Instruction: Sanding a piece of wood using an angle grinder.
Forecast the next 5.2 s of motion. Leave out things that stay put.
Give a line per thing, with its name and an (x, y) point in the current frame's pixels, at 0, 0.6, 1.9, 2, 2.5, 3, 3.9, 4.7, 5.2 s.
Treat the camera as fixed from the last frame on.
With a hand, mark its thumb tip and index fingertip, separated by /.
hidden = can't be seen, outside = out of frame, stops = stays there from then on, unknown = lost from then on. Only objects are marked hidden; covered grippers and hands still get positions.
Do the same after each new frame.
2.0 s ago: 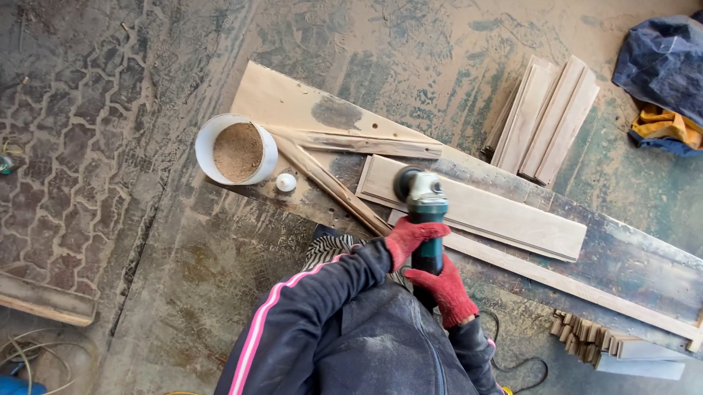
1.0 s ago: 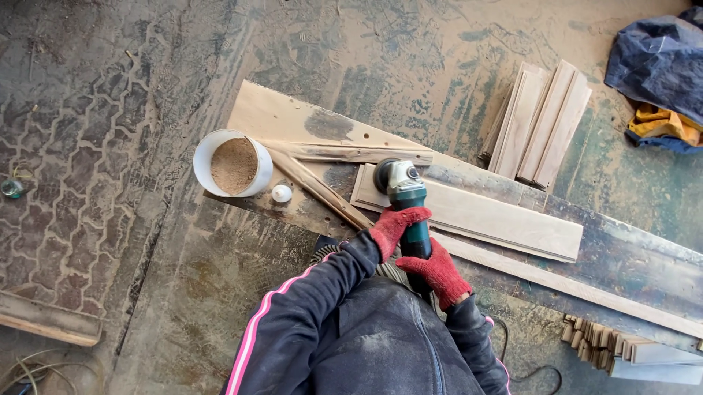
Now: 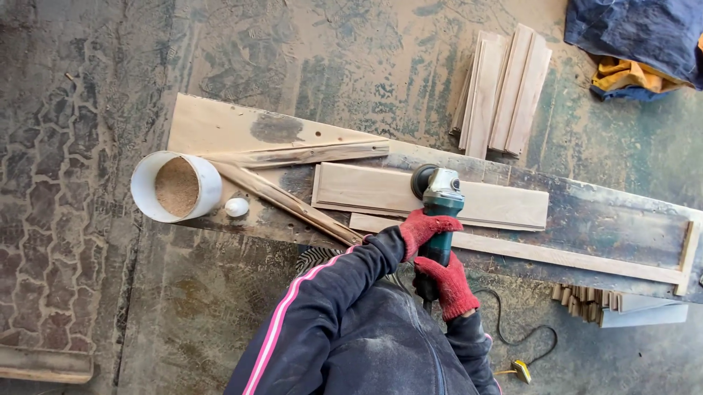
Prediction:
teal and silver angle grinder: (439, 217) (381, 215) (452, 217) (450, 216) (399, 210) (467, 214) (401, 206) (432, 227) (441, 232)
left hand: (461, 229)/(448, 218) (405, 218)/(393, 213) (472, 224)/(455, 215) (473, 223)/(455, 214) (424, 212)/(406, 206) (487, 217)/(468, 210) (421, 204)/(407, 200) (458, 235)/(440, 224) (461, 240)/(445, 229)
right hand: (409, 262)/(424, 258) (368, 264)/(385, 250) (425, 258)/(438, 257) (424, 257)/(437, 256) (388, 255)/(402, 246) (446, 259)/(458, 254) (396, 253)/(406, 239) (418, 275)/(430, 263) (421, 275)/(433, 271)

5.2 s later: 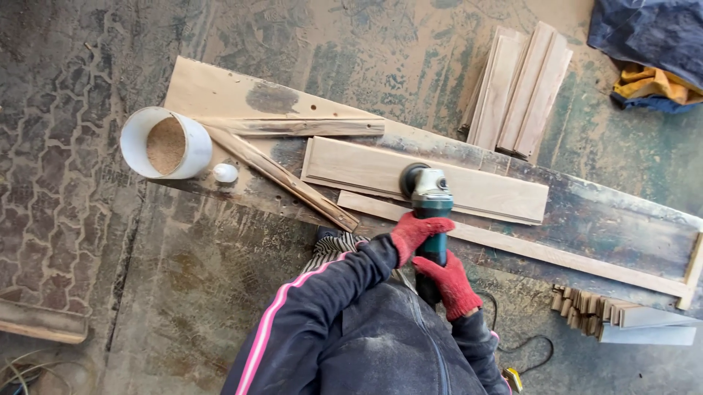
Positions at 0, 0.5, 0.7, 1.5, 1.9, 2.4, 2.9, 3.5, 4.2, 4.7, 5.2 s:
teal and silver angle grinder: (432, 217) (385, 208) (396, 207) (349, 202) (408, 196) (367, 191) (438, 200) (431, 201) (388, 191) (449, 205) (342, 181)
left hand: (451, 226)/(438, 216) (409, 208)/(396, 205) (422, 210)/(408, 204) (376, 202)/(364, 197) (431, 200)/(418, 193) (394, 187)/(381, 187) (460, 207)/(446, 198) (457, 206)/(441, 199) (411, 193)/(400, 188) (472, 212)/(457, 203) (363, 177)/(354, 179)
right hand: (407, 260)/(422, 258) (378, 256)/(393, 244) (383, 258)/(398, 246) (346, 252)/(365, 240) (389, 241)/(406, 237) (363, 237)/(381, 229) (420, 243)/(434, 241) (413, 244)/(427, 241) (374, 235)/(391, 230) (421, 244)/(435, 247) (333, 230)/(353, 219)

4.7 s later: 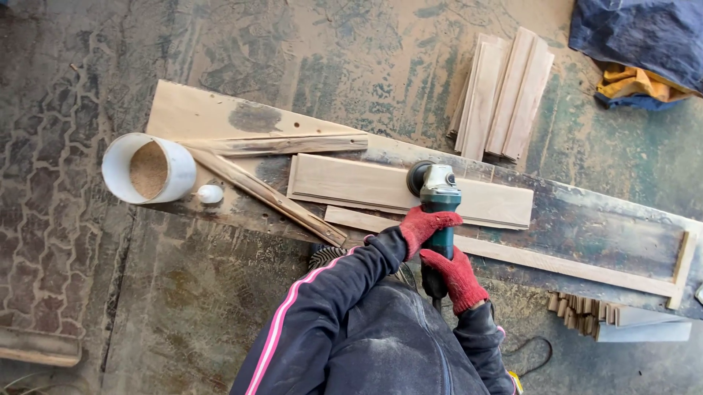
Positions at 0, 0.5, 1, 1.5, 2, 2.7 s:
teal and silver angle grinder: (439, 214) (333, 194) (415, 203) (429, 225) (324, 208) (369, 215)
left hand: (461, 221)/(447, 211) (353, 190)/(345, 191) (437, 209)/(424, 202) (453, 237)/(440, 224) (349, 210)/(341, 205) (396, 225)/(386, 218)
right hand: (412, 255)/(427, 256) (325, 245)/(345, 231) (395, 249)/(409, 246) (406, 268)/(420, 266) (321, 261)/(340, 244) (362, 268)/(376, 254)

